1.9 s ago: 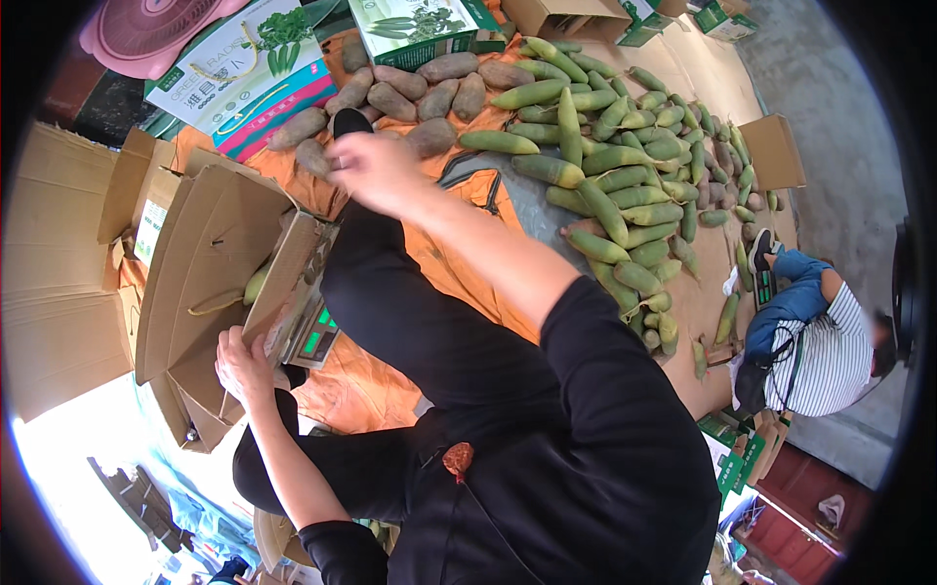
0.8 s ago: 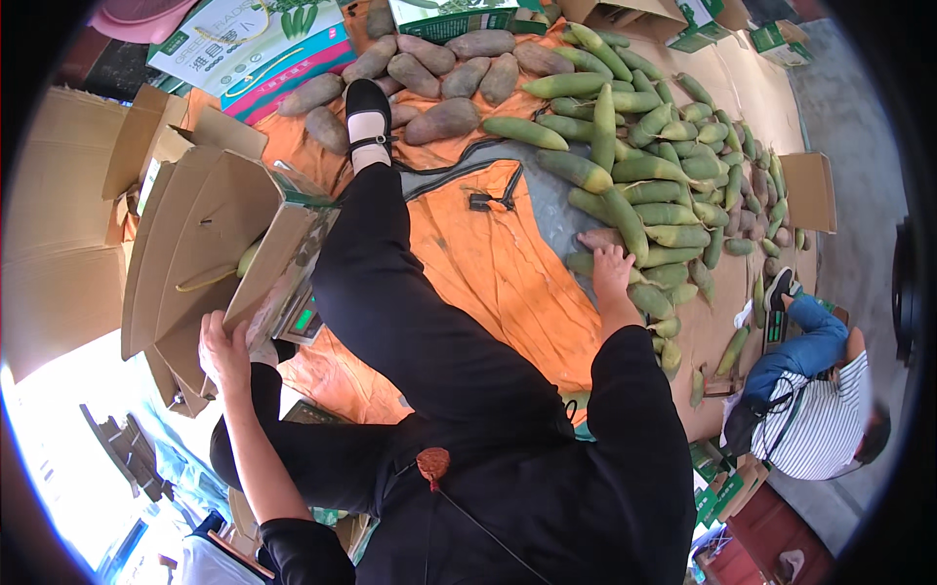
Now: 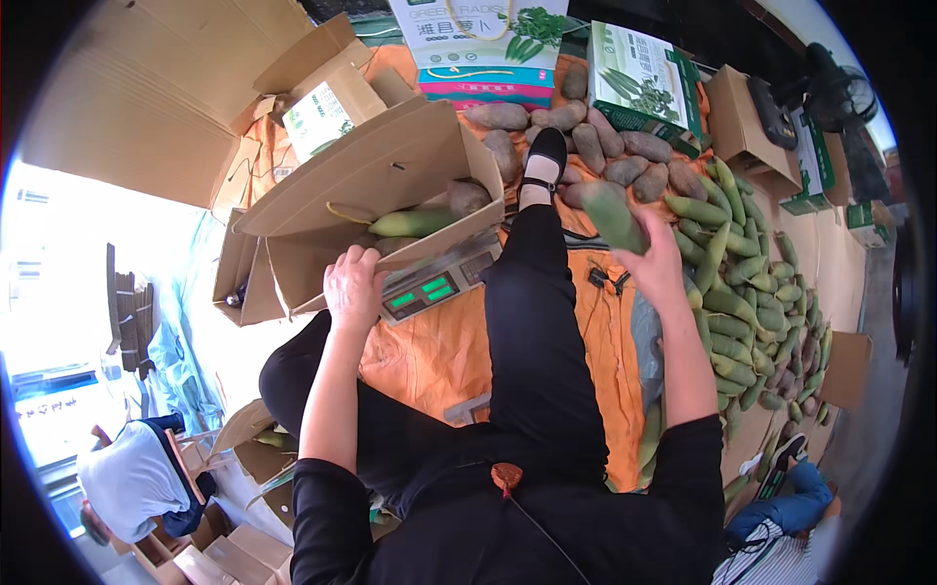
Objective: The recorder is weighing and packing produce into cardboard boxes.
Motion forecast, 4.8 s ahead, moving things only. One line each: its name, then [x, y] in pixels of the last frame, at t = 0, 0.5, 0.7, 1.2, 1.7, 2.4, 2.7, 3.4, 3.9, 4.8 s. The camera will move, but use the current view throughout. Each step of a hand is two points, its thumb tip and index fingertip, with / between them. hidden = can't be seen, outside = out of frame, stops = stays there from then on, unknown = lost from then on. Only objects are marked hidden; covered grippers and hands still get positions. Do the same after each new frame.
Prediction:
dark green radish: [613, 218] [349, 222] [409, 234] stops
plump pale green radish: hidden hidden hidden [719, 423] [690, 444] [694, 441] [695, 415] [412, 153] [369, 250] [369, 250]
left hand: [383, 275]/[376, 264] [384, 270]/[376, 259] [372, 267]/[364, 255] [368, 262]/[357, 246] [359, 259]/[346, 240] [373, 264]/[362, 246] [372, 268]/[363, 247] [383, 272]/[376, 262] [383, 270]/[374, 256] [388, 275]/[380, 262]
right hand: [616, 253]/[631, 212] [385, 220]/[365, 192] [492, 227]/[491, 192] [678, 403]/[685, 395] [665, 442]/[663, 448] [689, 439]/[686, 442] [723, 410]/[719, 413] [464, 70]/[468, 91] [584, 214]/[577, 208] [604, 377]/[623, 373]

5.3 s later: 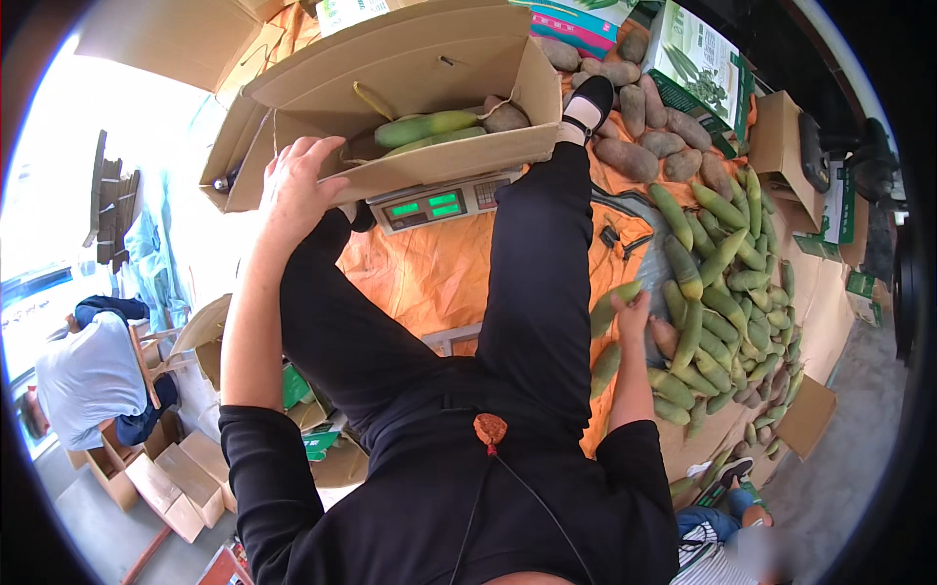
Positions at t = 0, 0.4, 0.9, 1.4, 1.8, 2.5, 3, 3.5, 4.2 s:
green radish with thin root: [612, 307] [698, 145] [405, 125] stops
left hand: [337, 181]/[336, 140] [323, 191]/[318, 159] [326, 187]/[320, 157] [325, 179]/[318, 152] [322, 177]/[316, 152] [313, 180]/[311, 154] [309, 186]/[308, 159] [318, 189]/[314, 161] [333, 193]/[326, 163]
right hand: [612, 298]/[630, 289] [717, 160]/[751, 142] [456, 75]/[470, 51] [593, 121]/[595, 110] [611, 153]/[611, 145] [606, 196]/[607, 192] [601, 243]/[606, 242] [578, 205]/[577, 182] [590, 226]/[596, 205]

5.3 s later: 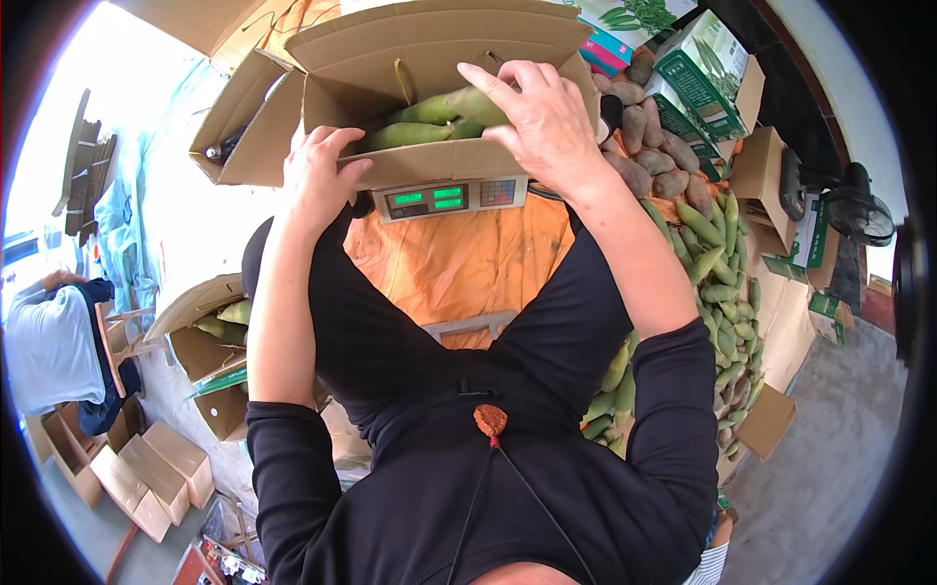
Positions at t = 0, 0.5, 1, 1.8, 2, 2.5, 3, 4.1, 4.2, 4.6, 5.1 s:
large green radish: [482, 105] [501, 110] stops
left hand: [363, 163]/[357, 135] [351, 149]/[344, 122] [355, 137]/[346, 106] [336, 133]/[327, 106] [328, 130]/[320, 104] [387, 150]/[386, 121] [684, 370]/[675, 339] [703, 439]/[697, 423] [695, 450]/[687, 437] [682, 439]/[683, 427] [675, 434]/[674, 416]
right hand: [490, 128]/[471, 73] [590, 86]/[595, 70] [593, 88]/[600, 74] [577, 92]/[591, 72] [580, 91]/[593, 72] [579, 89]/[596, 70] [571, 76]/[595, 60] [514, 80]/[525, 56] [464, 100]/[469, 87] [410, 156]/[405, 135] [401, 158]/[403, 133]

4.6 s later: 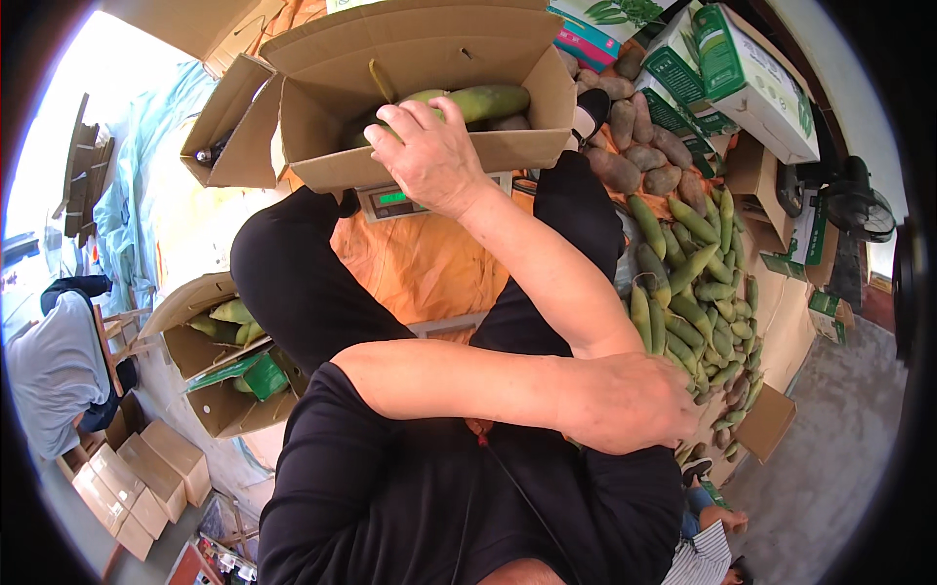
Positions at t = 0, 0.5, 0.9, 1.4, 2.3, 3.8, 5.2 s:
open cardboard produce box with yellow handle: [422, 95] [422, 101] [420, 103] [420, 103] [426, 107] [421, 99] [403, 99]
left hand: [660, 445]/[663, 431] [653, 438]/[652, 420] [642, 435]/[642, 413] [626, 423]/[626, 409] [506, 300]/[541, 267] [493, 301]/[526, 274] [505, 295]/[525, 279]
right hand: [383, 153]/[376, 133] [373, 156]/[373, 132] [371, 160]/[367, 132] [372, 164]/[367, 137] [374, 167]/[374, 149] [375, 169]/[376, 151] [404, 142]/[403, 124]

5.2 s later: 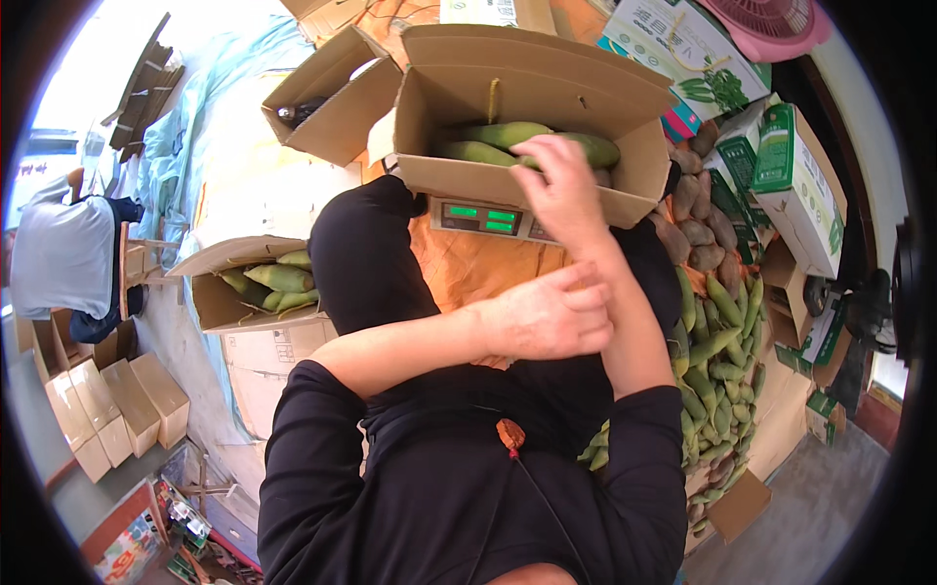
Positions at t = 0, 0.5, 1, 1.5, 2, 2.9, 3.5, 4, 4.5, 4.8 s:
open cardboard produce box with yellow handle: [530, 129] [538, 131] [543, 131] [549, 130] [547, 127] [545, 131] [535, 132] [536, 128] [452, 50] [243, 173]
green and white box of radishes: [256, 285] [256, 285] [262, 290] [286, 371] [292, 398] [298, 431] [335, 489] hidden hidden hidden
left hand: [575, 336]/[598, 327] [243, 261]/[223, 254] [337, 287]/[328, 297] [318, 447]/[321, 448] [326, 464]/[312, 450] [292, 475]/[294, 474] [192, 321]/[191, 315] [422, 123]/[404, 129] [314, 102]/[313, 99] [172, 256]/[178, 248]
right hand: [519, 169]/[523, 152] [657, 162]/[670, 151] [660, 166]/[668, 154] [663, 168]/[669, 157] [656, 170]/[666, 155] [658, 170]/[666, 158] [657, 166]/[670, 175] [653, 165]/[659, 178] [664, 60]/[677, 77] [446, 12]/[478, 29]

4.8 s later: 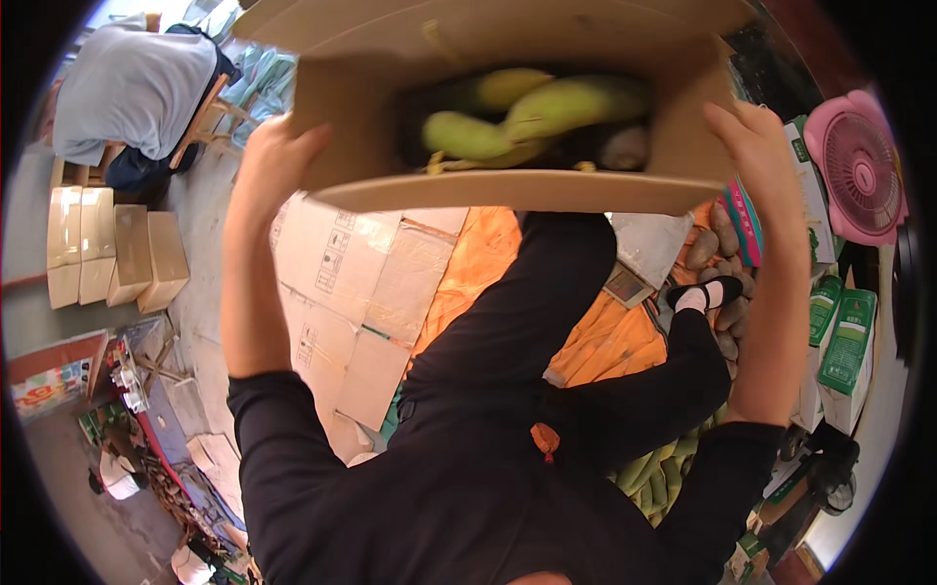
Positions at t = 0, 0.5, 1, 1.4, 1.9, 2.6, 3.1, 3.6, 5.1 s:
open cardboard produce box with yellow handle: [512, 110] [295, 329] [356, 350] [411, 372] [412, 361] [435, 413] [435, 413] [435, 413] hidden
empty green and white radish box: hidden hidden hidden outside outside [649, 517] [684, 521] hidden [673, 212]
left hand: [321, 130]/[322, 126] [266, 373]/[262, 379] [330, 380]/[324, 391] [420, 299]/[418, 283] [364, 338]/[364, 322] [397, 290]/[399, 282] [491, 202]/[501, 197] [660, 349]/[735, 316] [625, 108]/[606, 91]
right hand: [704, 109]/[707, 129] [408, 282]/[416, 278] [433, 240]/[441, 241] [537, 211]/[538, 211] [668, 258]/[665, 255] [692, 545]/[721, 560] [738, 554]/[748, 547] unknown

